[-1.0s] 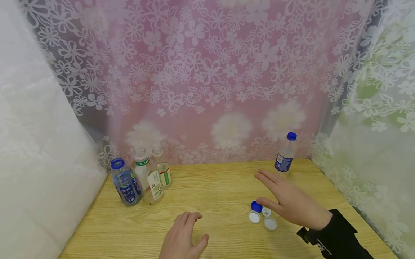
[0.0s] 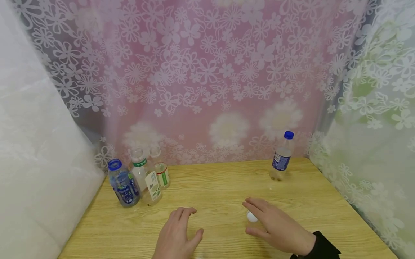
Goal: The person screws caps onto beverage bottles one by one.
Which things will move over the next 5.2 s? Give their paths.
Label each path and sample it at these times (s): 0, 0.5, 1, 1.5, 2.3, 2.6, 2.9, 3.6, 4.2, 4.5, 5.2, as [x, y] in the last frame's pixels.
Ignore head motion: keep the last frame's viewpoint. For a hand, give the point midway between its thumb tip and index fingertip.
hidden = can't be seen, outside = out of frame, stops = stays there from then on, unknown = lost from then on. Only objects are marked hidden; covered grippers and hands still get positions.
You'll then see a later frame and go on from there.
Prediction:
clear bottle with green neck band and white label: [146, 181] [146, 181] [146, 181] [146, 181] [148, 179] [148, 179] [147, 178] [152, 184] [178, 202] [192, 208] [213, 222]
left hand: [204, 220] [193, 209] [158, 180] [139, 162] [139, 158] [142, 158] [144, 162] [150, 166] [179, 177] [194, 185] [216, 199]
right hand: [246, 215] [245, 218] [246, 221] [248, 220] [252, 221] stops

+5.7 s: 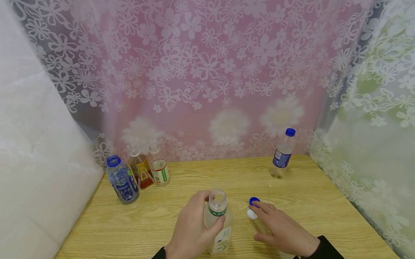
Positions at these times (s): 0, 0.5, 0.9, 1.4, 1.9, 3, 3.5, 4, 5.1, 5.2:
white bottle cap: [252, 214] [252, 214] [252, 214] [252, 214] [250, 214] [249, 213] [250, 209] [245, 197] [220, 188] [218, 189]
right hand: [253, 220] [253, 217] [250, 213] [248, 214] [250, 215] [249, 214] [248, 210] [241, 198] [218, 188] [217, 189]

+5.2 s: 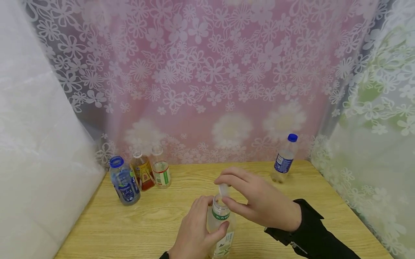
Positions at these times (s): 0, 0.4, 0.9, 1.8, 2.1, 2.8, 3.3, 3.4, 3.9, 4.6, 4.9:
white bottle cap: [224, 191] [221, 193] [222, 196] [222, 199] stops
right hand: [222, 192] [219, 194] [224, 200] [225, 206] [226, 208] [226, 208] [227, 206] [227, 206] [221, 202] stops

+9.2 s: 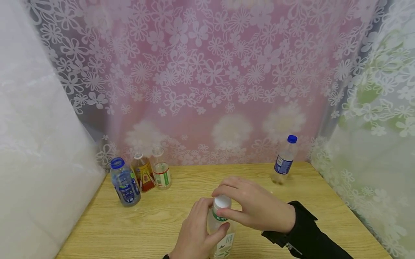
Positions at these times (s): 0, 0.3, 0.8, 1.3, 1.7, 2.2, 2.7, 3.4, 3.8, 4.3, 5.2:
clear bottle with green neck band and white label: [221, 231] [222, 231] [229, 218] [244, 191] [255, 177] [262, 164] [264, 160] [264, 158] stops
white bottle cap: [222, 202] [223, 203] [235, 187] [253, 159] [262, 146] [268, 137] [270, 134] stops
left hand: [227, 211] [228, 210] [221, 208] [218, 211] [219, 214] [218, 215] [217, 218] [217, 217] [218, 218] stops
right hand: [218, 206] [219, 207] [232, 190] [249, 162] [260, 147] [265, 137] [267, 134] [268, 133] [269, 133] [261, 140] [256, 188]

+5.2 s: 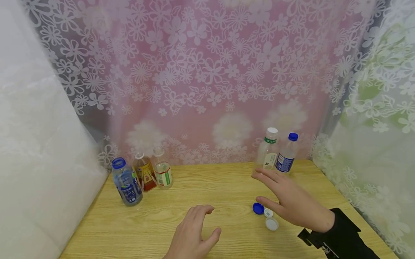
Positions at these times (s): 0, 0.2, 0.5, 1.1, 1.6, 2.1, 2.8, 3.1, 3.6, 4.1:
left hand: [221, 218] [222, 218] [222, 217] [206, 208] [167, 188] [124, 172] [118, 169] [121, 170] [127, 173] [125, 175]
right hand: [257, 186] [255, 196] [251, 207] [249, 216] [251, 218] [255, 218] [259, 219] [259, 219] unknown

